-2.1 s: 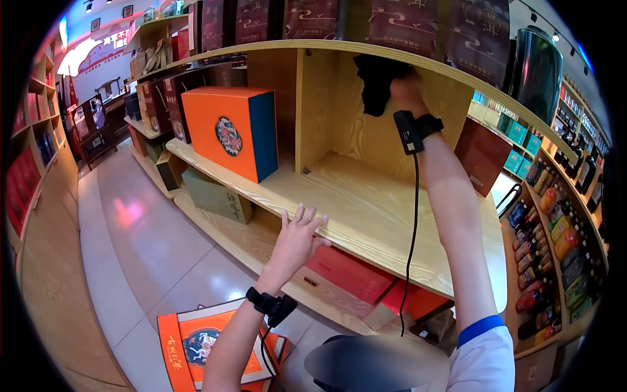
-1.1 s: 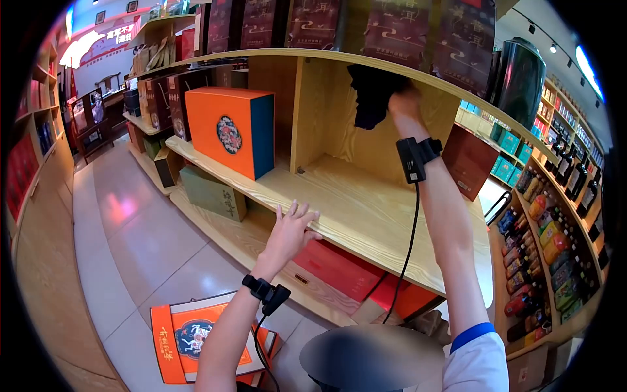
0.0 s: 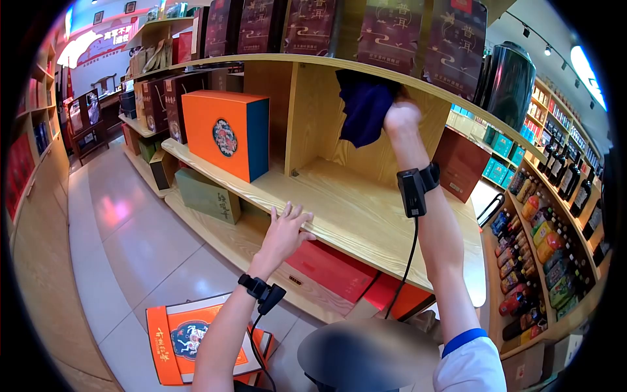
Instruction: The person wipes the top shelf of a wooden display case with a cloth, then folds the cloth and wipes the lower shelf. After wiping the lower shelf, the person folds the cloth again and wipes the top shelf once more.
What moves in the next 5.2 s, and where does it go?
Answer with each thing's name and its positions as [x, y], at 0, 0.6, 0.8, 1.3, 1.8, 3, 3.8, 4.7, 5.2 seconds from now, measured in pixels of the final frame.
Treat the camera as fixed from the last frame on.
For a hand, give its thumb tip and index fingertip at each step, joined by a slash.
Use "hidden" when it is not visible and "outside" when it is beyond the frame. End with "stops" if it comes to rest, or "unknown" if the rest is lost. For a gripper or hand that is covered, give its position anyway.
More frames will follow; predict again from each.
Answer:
dark purple cloth: [364, 106] [368, 115] [371, 118] [385, 135] [370, 210] [363, 269] [346, 268] [357, 279] [355, 263]
right hand: [403, 84]/[392, 64] [408, 83]/[398, 65] [413, 87]/[397, 72] [425, 108]/[419, 92] [409, 169]/[376, 172] [391, 252]/[384, 225] [374, 259]/[378, 235] [382, 261]/[378, 223] [372, 273]/[378, 237]

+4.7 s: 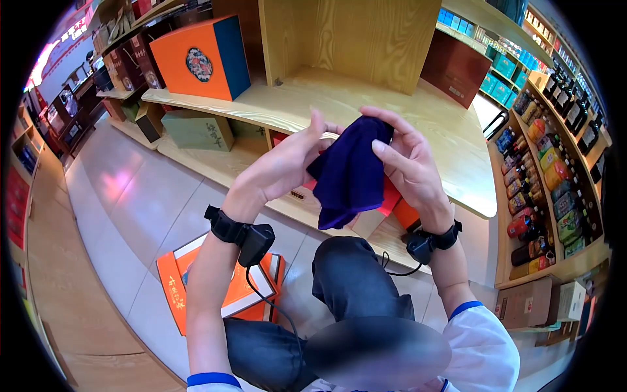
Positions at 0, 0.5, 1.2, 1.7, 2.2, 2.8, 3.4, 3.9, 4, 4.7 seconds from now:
dark purple cloth: [350, 171] [348, 156] [347, 146] [359, 40] outside stops
left hand: [337, 129]/[347, 135] [339, 135]/[343, 129] [322, 121]/[322, 101] [318, 128]/[309, 102] [308, 147]/[305, 124] [303, 146]/[305, 125] [301, 144]/[306, 124] [301, 138]/[306, 122] stops
right hand: [374, 143]/[365, 105] [368, 166]/[371, 128] [358, 113]/[343, 122] [376, 21]/[365, 20] outside outside outside outside outside outside

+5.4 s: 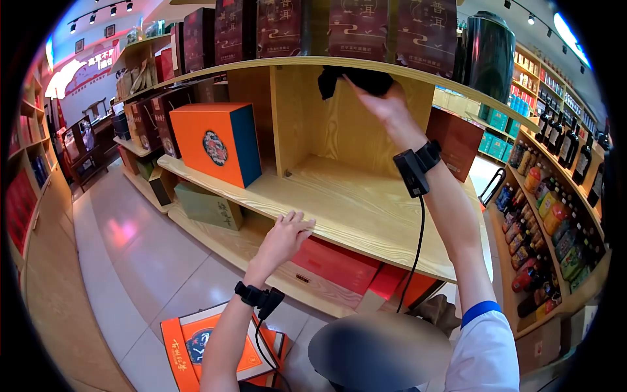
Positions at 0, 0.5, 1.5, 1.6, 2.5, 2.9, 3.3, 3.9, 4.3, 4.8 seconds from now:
dark purple cloth: [357, 78] [360, 81] [385, 102] [387, 100] [383, 80] [379, 79] [381, 80] [382, 81] [383, 81] [387, 83]
right hand: [381, 67]/[362, 54] [383, 70]/[367, 54] [406, 93]/[393, 83] [406, 94]/[395, 85] [381, 77]/[385, 68] [377, 74]/[383, 65] [377, 75]/[382, 65] [403, 71]/[392, 60] [400, 71]/[387, 60] [410, 73]/[396, 64]

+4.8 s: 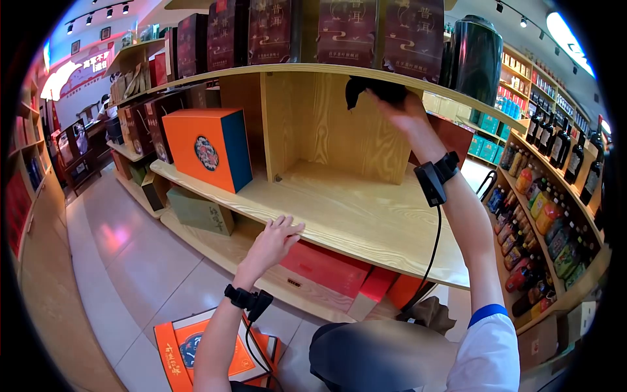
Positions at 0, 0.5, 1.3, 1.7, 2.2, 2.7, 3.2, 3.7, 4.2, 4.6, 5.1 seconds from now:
dark purple cloth: [375, 88] [377, 91] [390, 100] [393, 168] [367, 262] [360, 271] [341, 277] [356, 289] [353, 275] [312, 276] [352, 273]
left hand: [297, 235]/[301, 223] [297, 236]/[301, 222] [297, 236]/[301, 222] [300, 239]/[301, 223] [350, 253]/[347, 227] [343, 268]/[345, 253] [336, 250]/[328, 261] [345, 249]/[348, 251] [336, 247]/[335, 247] [299, 214]/[312, 220] [323, 245]/[307, 220]
right hand: [398, 78]/[384, 69] [405, 84]/[386, 76] [421, 101]/[399, 85] [429, 152]/[401, 145] [395, 244]/[377, 232] [406, 240]/[380, 255] [349, 304]/[364, 259] [386, 233]/[375, 239] [367, 228]/[366, 220] [342, 267]/[335, 263] [374, 225]/[346, 231]

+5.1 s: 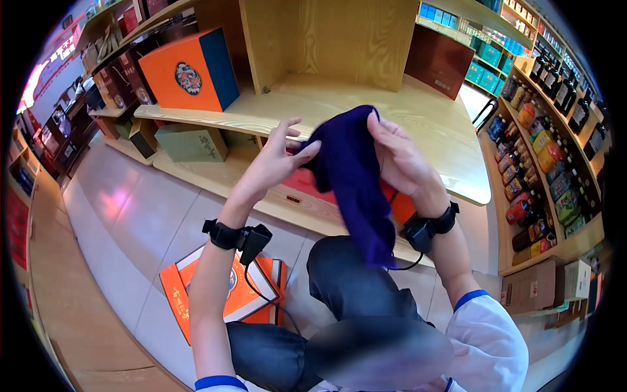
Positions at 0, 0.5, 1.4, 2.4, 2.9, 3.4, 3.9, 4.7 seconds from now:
dark purple cloth: [353, 171] [362, 142] [378, 144] [368, 140] [358, 145] [332, 152] [306, 151] [329, 178]
left hand: [318, 143]/[299, 121] [324, 154]/[327, 165] [339, 155]/[340, 149] [307, 134]/[299, 129] [294, 126]/[288, 116] [300, 127]/[304, 107] [294, 118]/[312, 119] [316, 139]/[320, 124]
right hand: [373, 112]/[343, 121] [412, 77]/[375, 80] [419, 80]/[386, 75] [434, 101]/[420, 105] [424, 107]/[414, 93] [375, 122]/[372, 104] [301, 177]/[308, 123] [334, 147]/[319, 157]

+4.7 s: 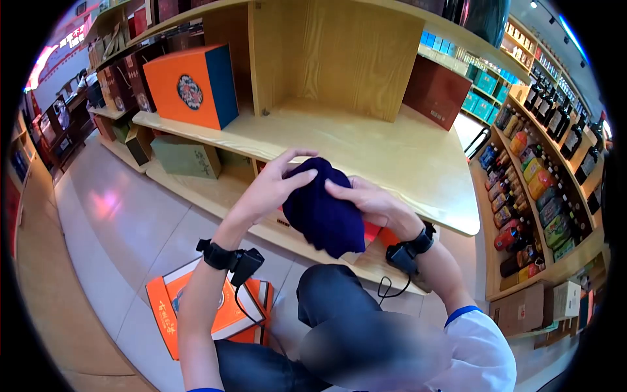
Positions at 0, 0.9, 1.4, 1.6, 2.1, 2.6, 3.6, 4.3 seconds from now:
dark purple cloth: [323, 208] [364, 64] [363, 20] [358, 18] [356, 16] [362, 18] [365, 21] [368, 20]
left hand: [313, 169]/[318, 154] [309, 185]/[309, 157] [305, 185]/[308, 166] [304, 184]/[308, 166] [302, 182]/[309, 163] [299, 184]/[312, 162] [282, 182]/[311, 162] [284, 182]/[310, 163]
right hand: [330, 178]/[314, 186] [392, 50]/[378, 45] [364, 16]/[367, 8] [355, 13]/[362, 1] [358, 13]/[366, 1] [362, 12]/outside [390, 9]/outside [413, 11]/outside

